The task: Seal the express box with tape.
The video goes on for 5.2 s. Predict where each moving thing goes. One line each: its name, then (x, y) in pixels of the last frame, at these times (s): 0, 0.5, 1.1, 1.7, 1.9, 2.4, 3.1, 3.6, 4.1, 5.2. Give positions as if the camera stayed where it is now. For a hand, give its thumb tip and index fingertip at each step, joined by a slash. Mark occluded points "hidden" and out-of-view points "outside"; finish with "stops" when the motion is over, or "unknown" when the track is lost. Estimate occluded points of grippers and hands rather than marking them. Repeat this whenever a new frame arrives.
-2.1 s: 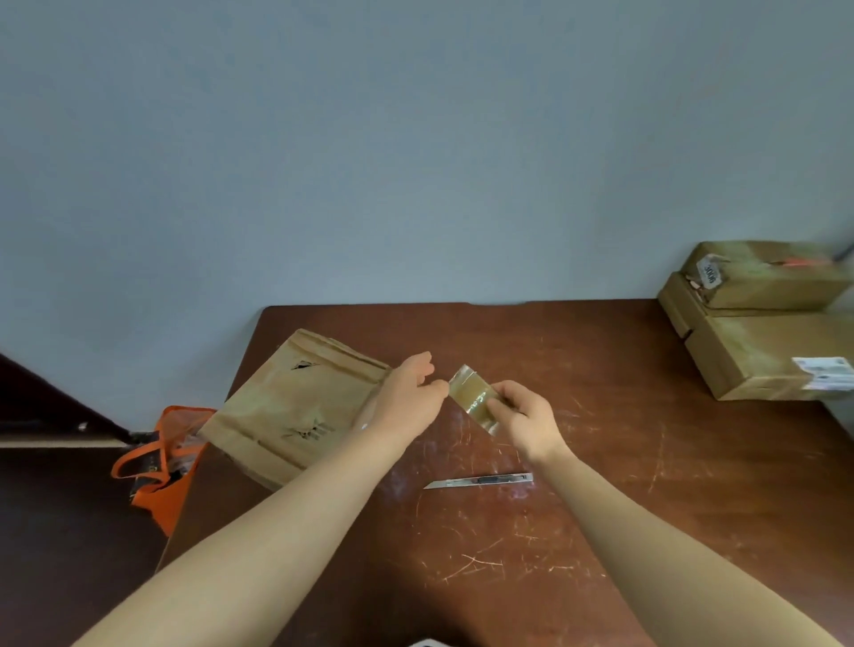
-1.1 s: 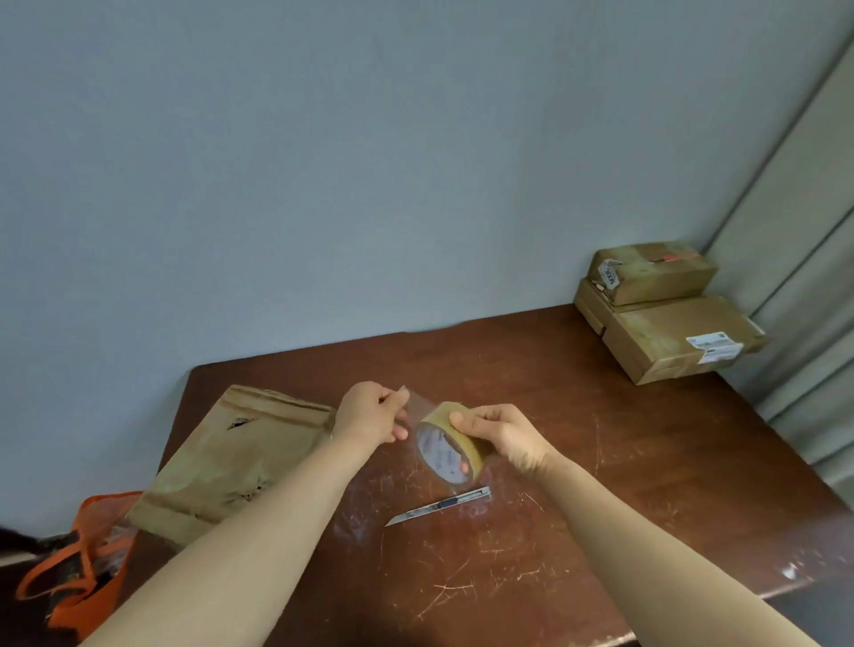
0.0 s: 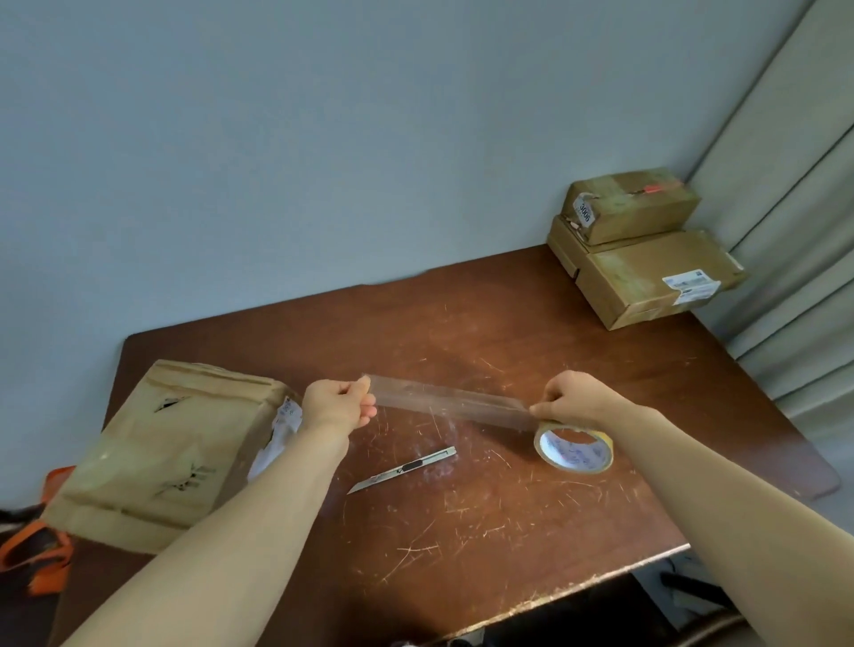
roll of packing tape: (574, 443) (562, 395) (534, 401) stops
silver utility knife: (404, 470) (404, 470) (404, 470) (452, 481) (457, 448) (441, 475) (402, 487) stops
cut strip of clear tape: hidden hidden hidden hidden hidden (406, 410) (347, 379) (177, 433) (163, 466) (148, 460)
left hand: (362, 379)/(367, 392) (366, 391)/(371, 394) (372, 405)/(374, 408) (379, 410)/(374, 414) (378, 413)/(376, 416) (383, 404)/(383, 409) (334, 381)/(333, 386) (135, 429)/(131, 443) (129, 449)/(123, 462) (131, 449)/(130, 459)
right hand: (530, 409)/(547, 416) (513, 394)/(505, 374) (435, 458)/(438, 423) (465, 504)/(460, 511) (471, 462)/(464, 487) (448, 477)/(449, 496) (389, 366)/(361, 396) (214, 440)/(225, 408) (218, 461)/(199, 460) (181, 451)/(179, 452)

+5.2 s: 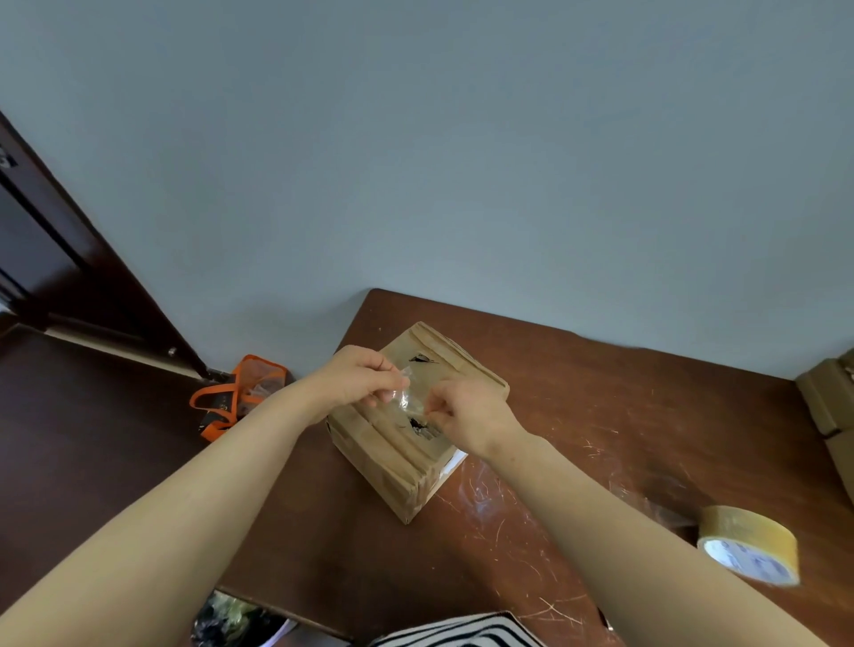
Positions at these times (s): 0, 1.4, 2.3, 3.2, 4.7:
cut strip of clear tape: (411, 398) (439, 392) (443, 404) (422, 415) hidden
left hand: (408, 384)/(402, 390) (427, 377)/(424, 381) (426, 371)/(412, 390) (405, 386)/(398, 395) (456, 434)/(436, 378)
right hand: (435, 404)/(427, 403) (445, 437)/(440, 423) (461, 434)/(465, 419) (436, 437)/(468, 438) (465, 389)/(466, 358)

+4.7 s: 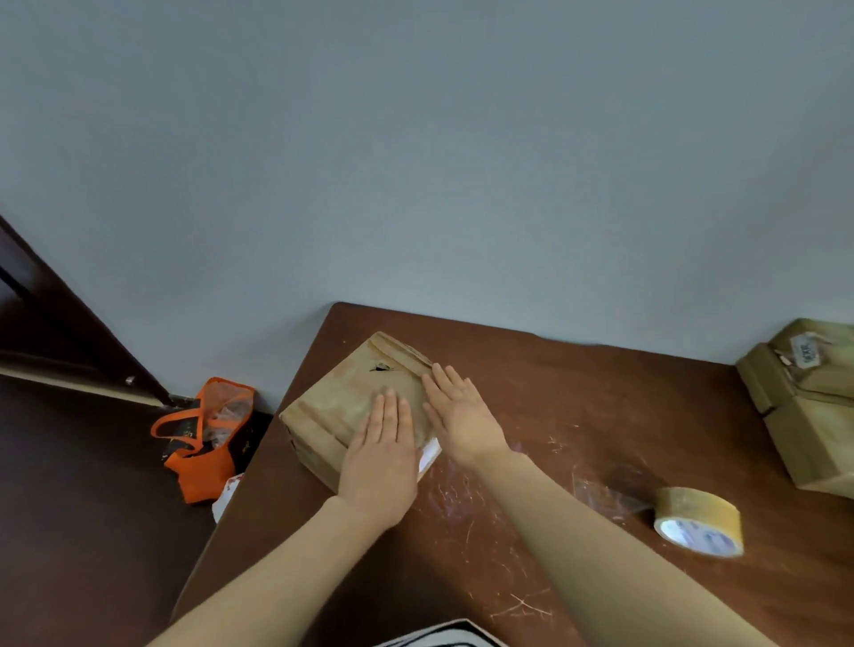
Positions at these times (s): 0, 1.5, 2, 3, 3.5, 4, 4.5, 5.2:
roll of packing tape: (698, 522) (698, 522) (698, 522) (698, 522) (697, 530) (697, 533) (676, 502) (705, 502)
left hand: (420, 441)/(397, 388) (428, 450)/(394, 387) (419, 444)/(373, 431) (469, 467)/(461, 410) (555, 419)/(554, 373) (549, 421)/(546, 381) (545, 468)/(546, 484) (552, 426)/(558, 430)
right hand: (427, 397)/(427, 366) (428, 399)/(426, 367) (428, 402)/(426, 370) (542, 420)/(530, 394) (677, 509)/(673, 509) (672, 514)/(670, 508) (656, 477)/(644, 487) (633, 454)/(637, 459)

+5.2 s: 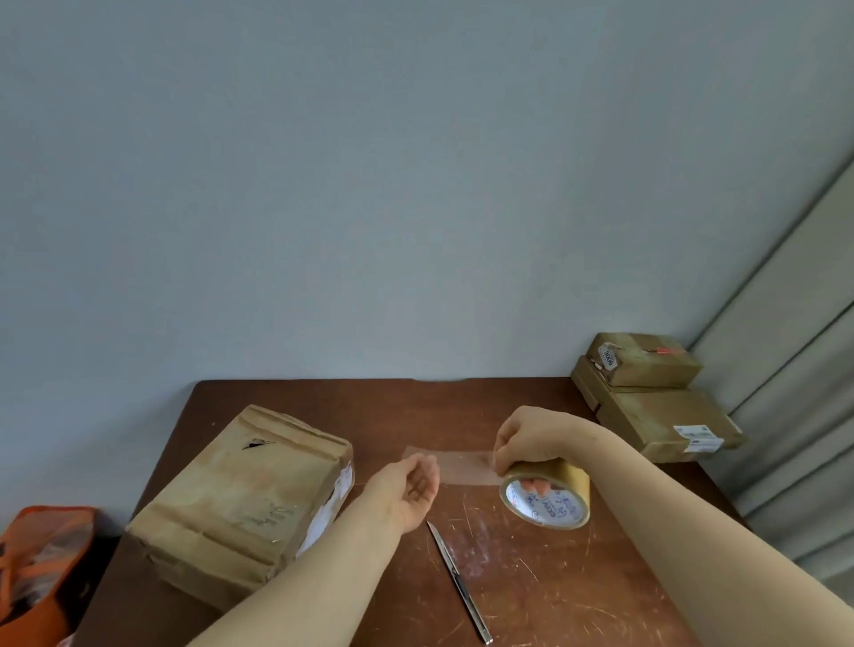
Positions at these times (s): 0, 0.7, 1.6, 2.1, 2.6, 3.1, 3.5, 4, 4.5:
roll of packing tape: (546, 492) (543, 534) (537, 511) stops
silver utility knife: (459, 583) (459, 583) (459, 583) (461, 593) (464, 603) (427, 526) (419, 559) (419, 547) hidden
cut strip of clear tape: hidden hidden hidden hidden hidden hidden (410, 479) (353, 435) (263, 422)
left hand: (429, 460)/(433, 462) (390, 406)/(387, 410) (402, 478)/(396, 469) (393, 484)/(395, 492) (398, 488)/(390, 491) (396, 490)/(390, 490) (396, 463)/(394, 462) (336, 415)/(335, 428) (241, 398)/(244, 415)
right hand: (492, 467)/(496, 471) (527, 484)/(526, 484) (475, 498)/(464, 470) (415, 544)/(413, 495) (470, 609)/(459, 590) (435, 534)/(427, 553) (415, 559)/(419, 553) (365, 454)/(368, 460) (280, 430)/(284, 435)

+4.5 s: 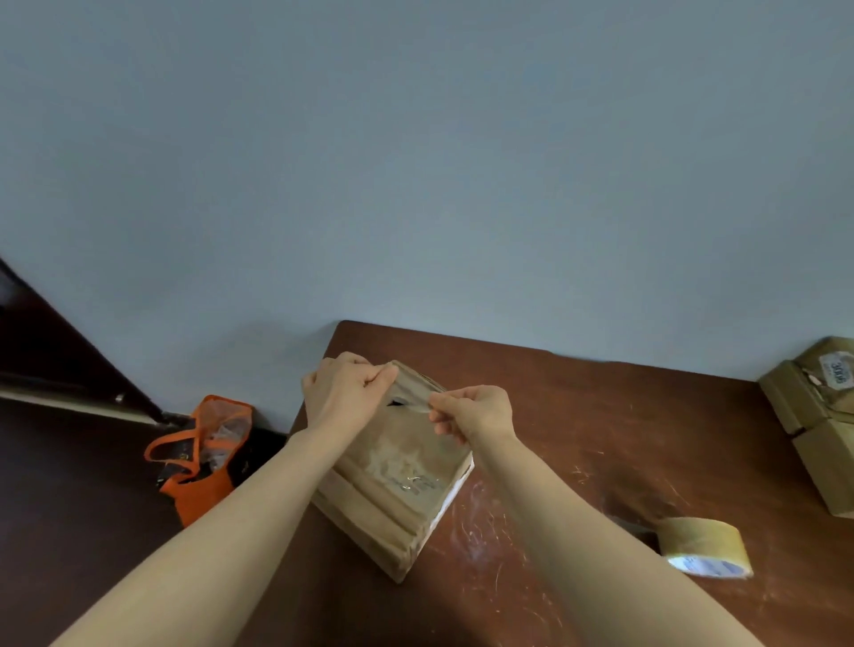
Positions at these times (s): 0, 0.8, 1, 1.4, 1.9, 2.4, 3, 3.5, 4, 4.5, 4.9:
worn cardboard box with torn top: (391, 474) (391, 474) (391, 474) (391, 474) (391, 474) (391, 474) (391, 474) (391, 474) (384, 452) (388, 464) (389, 465)
cut strip of clear tape: (412, 388) (433, 370) (430, 370) (415, 375) (404, 395) (409, 396) (408, 402) hidden hidden hidden hidden
left hand: (393, 359)/(392, 375) (417, 434)/(398, 418) (411, 436)/(395, 424) (424, 441)/(407, 387) (368, 418)/(378, 409) (383, 408)/(401, 374) (380, 405)/(395, 406) (417, 424)/(416, 372) (460, 471)/(415, 426) (463, 448)/(412, 382) (459, 456)/(408, 375)
right hand: (429, 400)/(434, 408) (453, 387)/(454, 390) (453, 386)/(451, 389) (435, 391)/(434, 396) (427, 402)/(426, 409) (422, 402)/(423, 410) (422, 409)/(420, 418) (419, 409)/(420, 421) (442, 405)/(456, 392) (443, 404)/(456, 398) (443, 406)/(455, 401)

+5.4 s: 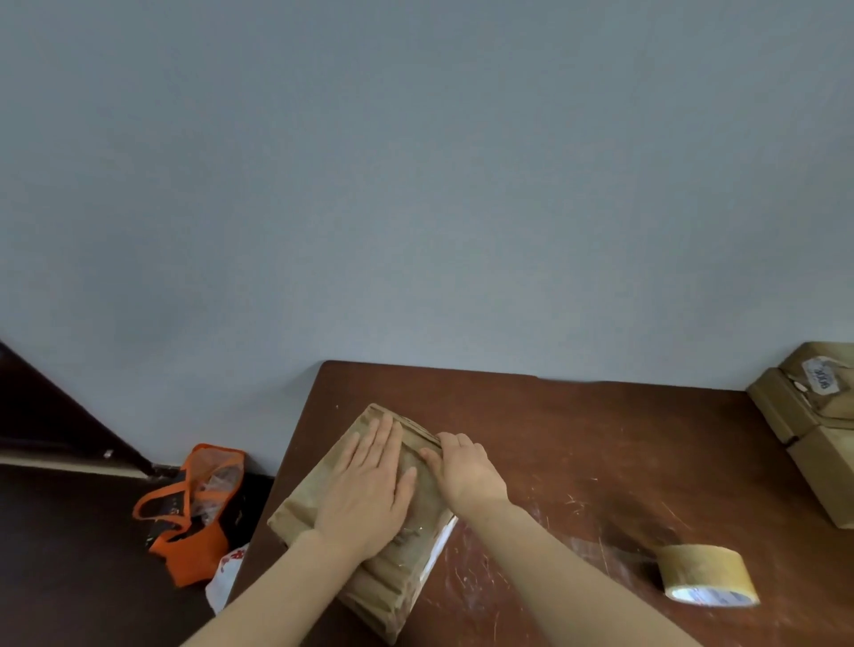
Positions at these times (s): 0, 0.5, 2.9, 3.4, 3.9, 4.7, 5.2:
roll of packing tape: (707, 575) (707, 575) hidden (736, 618) (666, 560) (745, 510) (598, 471)
worn cardboard box with torn top: (370, 516) (369, 516) (458, 486) stops
left hand: (418, 468)/(389, 447) (411, 488)/(394, 427) (477, 536)/(440, 461) (472, 535)/(452, 466) (482, 501)/(494, 490) (524, 456)/(522, 458) (407, 447)/(408, 453)

